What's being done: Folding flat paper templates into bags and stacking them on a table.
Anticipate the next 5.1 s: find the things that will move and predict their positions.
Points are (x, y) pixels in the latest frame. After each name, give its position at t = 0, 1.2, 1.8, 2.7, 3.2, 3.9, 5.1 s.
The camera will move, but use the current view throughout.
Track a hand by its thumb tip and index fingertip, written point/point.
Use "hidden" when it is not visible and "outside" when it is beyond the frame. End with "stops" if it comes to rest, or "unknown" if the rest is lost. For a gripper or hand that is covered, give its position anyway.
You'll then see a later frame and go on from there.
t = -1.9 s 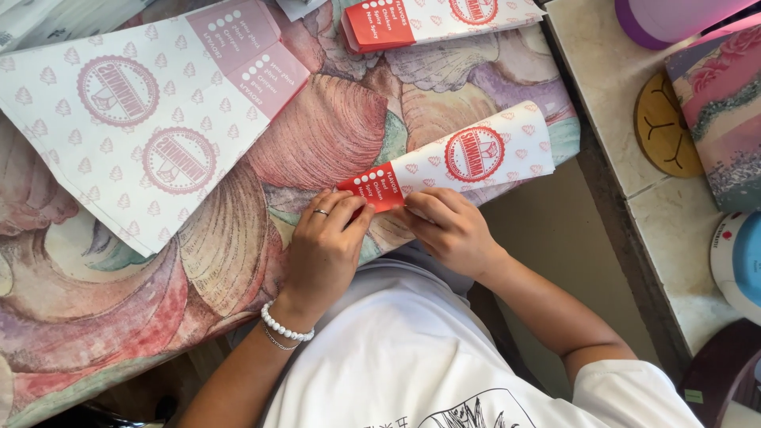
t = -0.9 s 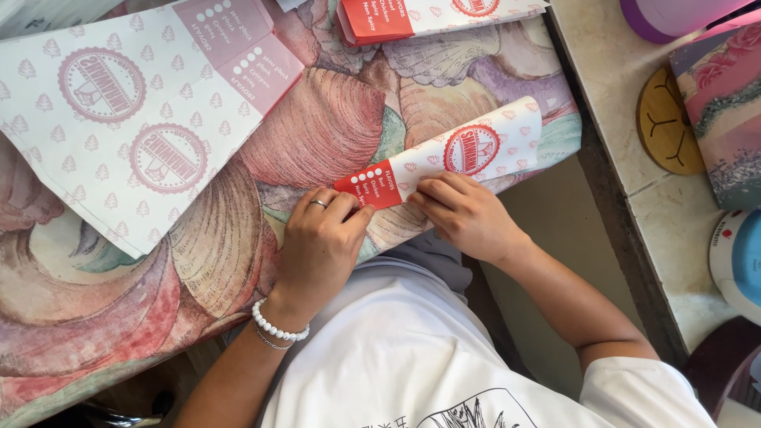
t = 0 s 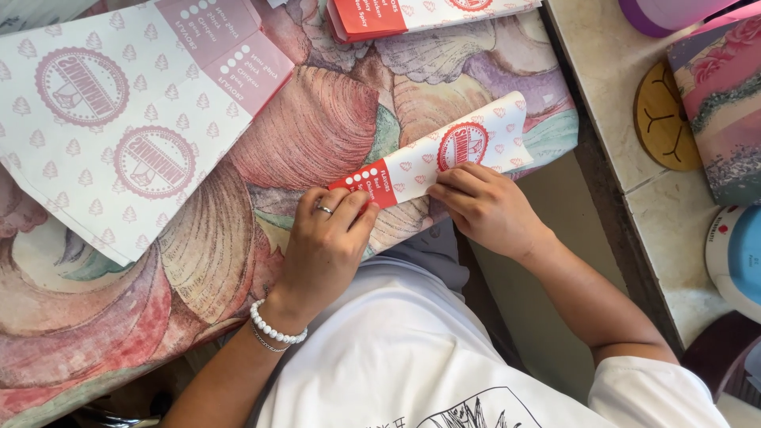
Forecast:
left hand: (371, 213)/(376, 209) (359, 205)/(366, 195) (357, 207)/(367, 193) (356, 211)/(373, 195) (374, 223)/(401, 195) (371, 223)/(402, 205) (364, 218)/(393, 207)
right hand: (442, 192)/(431, 188) (452, 194)/(445, 187) (480, 184)/(477, 180) (491, 120)/(473, 113) (427, 202)/(424, 191) (499, 179)/(486, 173) (489, 177)/(484, 174)

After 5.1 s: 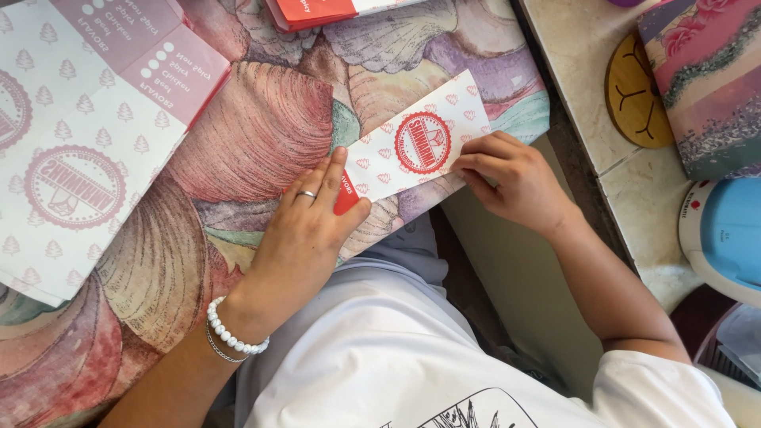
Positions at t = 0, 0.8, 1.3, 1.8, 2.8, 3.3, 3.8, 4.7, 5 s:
folded red and white paper bag: (402, 152) (397, 154) (399, 152) (403, 151) outside outside outside outside outside
left hand: (329, 223)/(359, 209) (347, 220)/(367, 204) (336, 226)/(361, 204) (331, 226)/(358, 212) (338, 73)/outside (330, 24)/outside (320, 11)/outside (349, 52)/(354, 8) (357, 54)/(368, 10)
right hand: (459, 169)/(454, 165) (493, 81)/(476, 69) (438, 193)/(417, 180) (475, 188)/(439, 176) outside outside outside outside (456, 11)/outside

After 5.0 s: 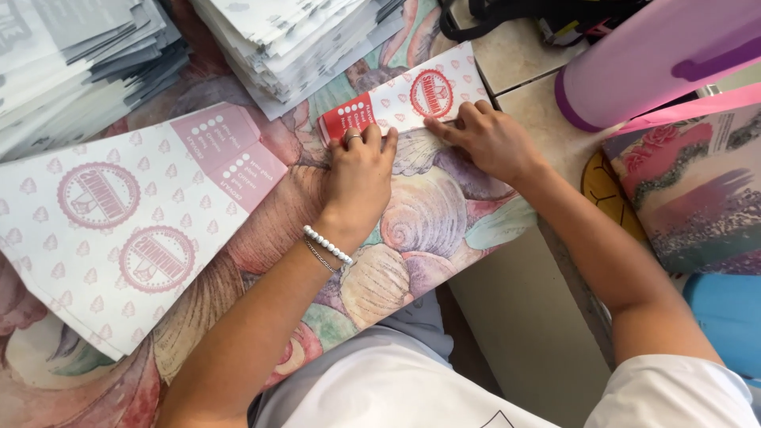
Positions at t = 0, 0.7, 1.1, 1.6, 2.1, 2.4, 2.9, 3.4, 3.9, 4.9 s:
flat pink and white paper template: (140, 214) (140, 214) (140, 214) (140, 214) (149, 211) (142, 214) (137, 214) (138, 207) (132, 202) (130, 201)
left hand: (380, 164)/(390, 134) (383, 166)/(398, 137) (370, 169)/(379, 132) (162, 347)/(129, 316) (111, 343)/(50, 336) (113, 325)/(102, 328) (128, 328)/(118, 321) (153, 351)/(151, 339) (142, 339)/(146, 327) (149, 320)/(129, 299)
right hand: (457, 136)/(429, 122) (464, 140)/(435, 123) (463, 144)/(430, 121) (343, 148)/(345, 120) (182, 275)/(182, 269) (164, 246)/(169, 231) (161, 261)/(162, 245) (159, 248)/(159, 240) (166, 238)/(163, 230) (162, 224)/(132, 199)

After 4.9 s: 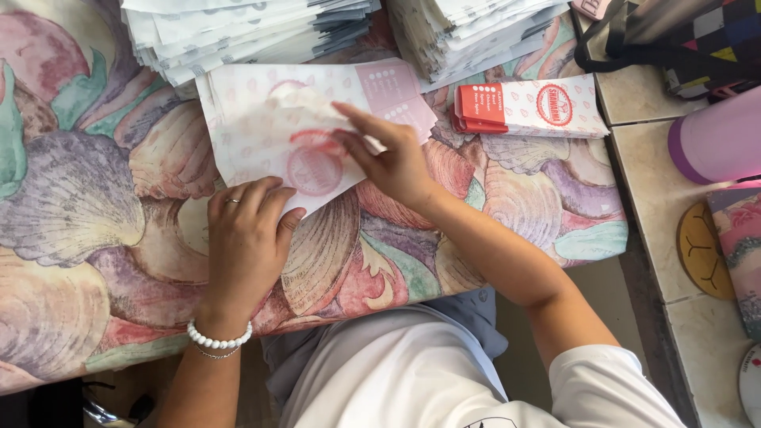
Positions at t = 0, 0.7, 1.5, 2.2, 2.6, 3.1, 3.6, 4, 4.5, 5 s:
flat pink and white paper template: (312, 117) (453, 215) (477, 194) (480, 193) (480, 195) (484, 194) (487, 191) (489, 191) (496, 187) (496, 184)
left hand: (305, 211)/(291, 192) (404, 206)/(396, 221) (425, 193)/(417, 185) (432, 189)/(425, 191) (428, 185)/(419, 186) (431, 188)/(424, 185) (439, 185)/(430, 194) (442, 188)/(437, 185) (441, 188)/(443, 169) (429, 198)/(425, 199)
right hand: (338, 137)/(334, 108) (518, 238)/(612, 172) (544, 211)/(583, 181) (540, 210)/(575, 184) (539, 210)/(573, 181) (541, 211)/(570, 184) (539, 210)/(569, 186) (539, 208)/(564, 186) (560, 172)/(589, 149) (554, 146)/(549, 155)

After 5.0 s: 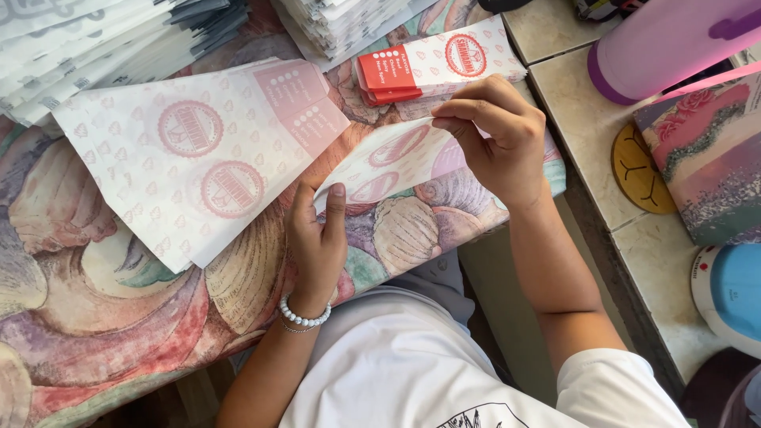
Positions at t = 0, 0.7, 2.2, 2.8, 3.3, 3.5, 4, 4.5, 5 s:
flat pink and white paper template: (402, 158) (414, 230) stops
left hand: (337, 188)/(338, 189) (348, 178)/(358, 169) (346, 180)/(349, 185) (359, 204)/(370, 178) (366, 208)/(370, 180) (367, 207)/(372, 175) (368, 206)/(395, 176) (371, 209)/(396, 180) (386, 207)/(405, 180)
right hand: (440, 107)/(438, 117) (395, 172)/(398, 171) (400, 185)/(384, 185) (405, 184)/(387, 185) (473, 173)/(458, 172) (475, 180)/(452, 172) (476, 188)/(446, 186) (473, 184)/(442, 189) (480, 187)/(478, 189)

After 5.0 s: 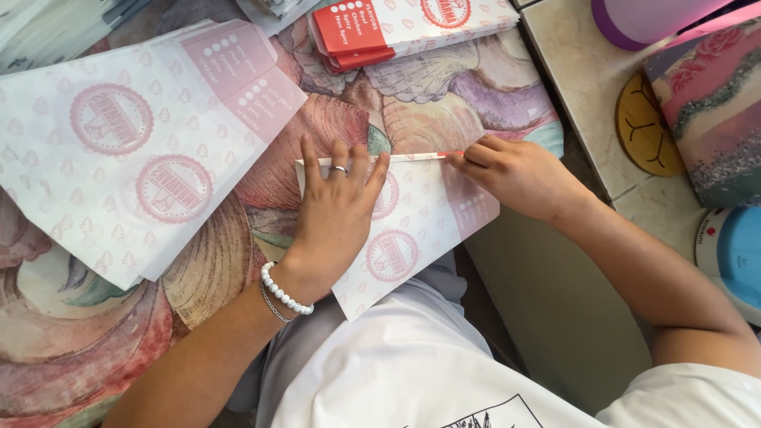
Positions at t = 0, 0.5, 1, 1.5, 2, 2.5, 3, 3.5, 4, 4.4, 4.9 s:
left hand: (360, 193)/(380, 159) (390, 185)/(420, 156) (397, 192)/(430, 155) (400, 191)/(431, 158) (404, 191)/(437, 158) (356, 189)/(360, 154) (373, 202)/(370, 159) (374, 200)/(372, 156) (372, 202)/(375, 156) (372, 203)/(374, 157) (374, 203)/(378, 162)
right hand: (465, 161)/(464, 163) (464, 164)/(452, 162) (470, 171)/(455, 161) (487, 168)/(469, 154) (482, 170)/(469, 152) (477, 178)/(454, 154) (484, 188)/(441, 157) (483, 191)/(433, 155) (478, 190)/(430, 152) (480, 191)/(430, 154) (471, 186)/(422, 154)

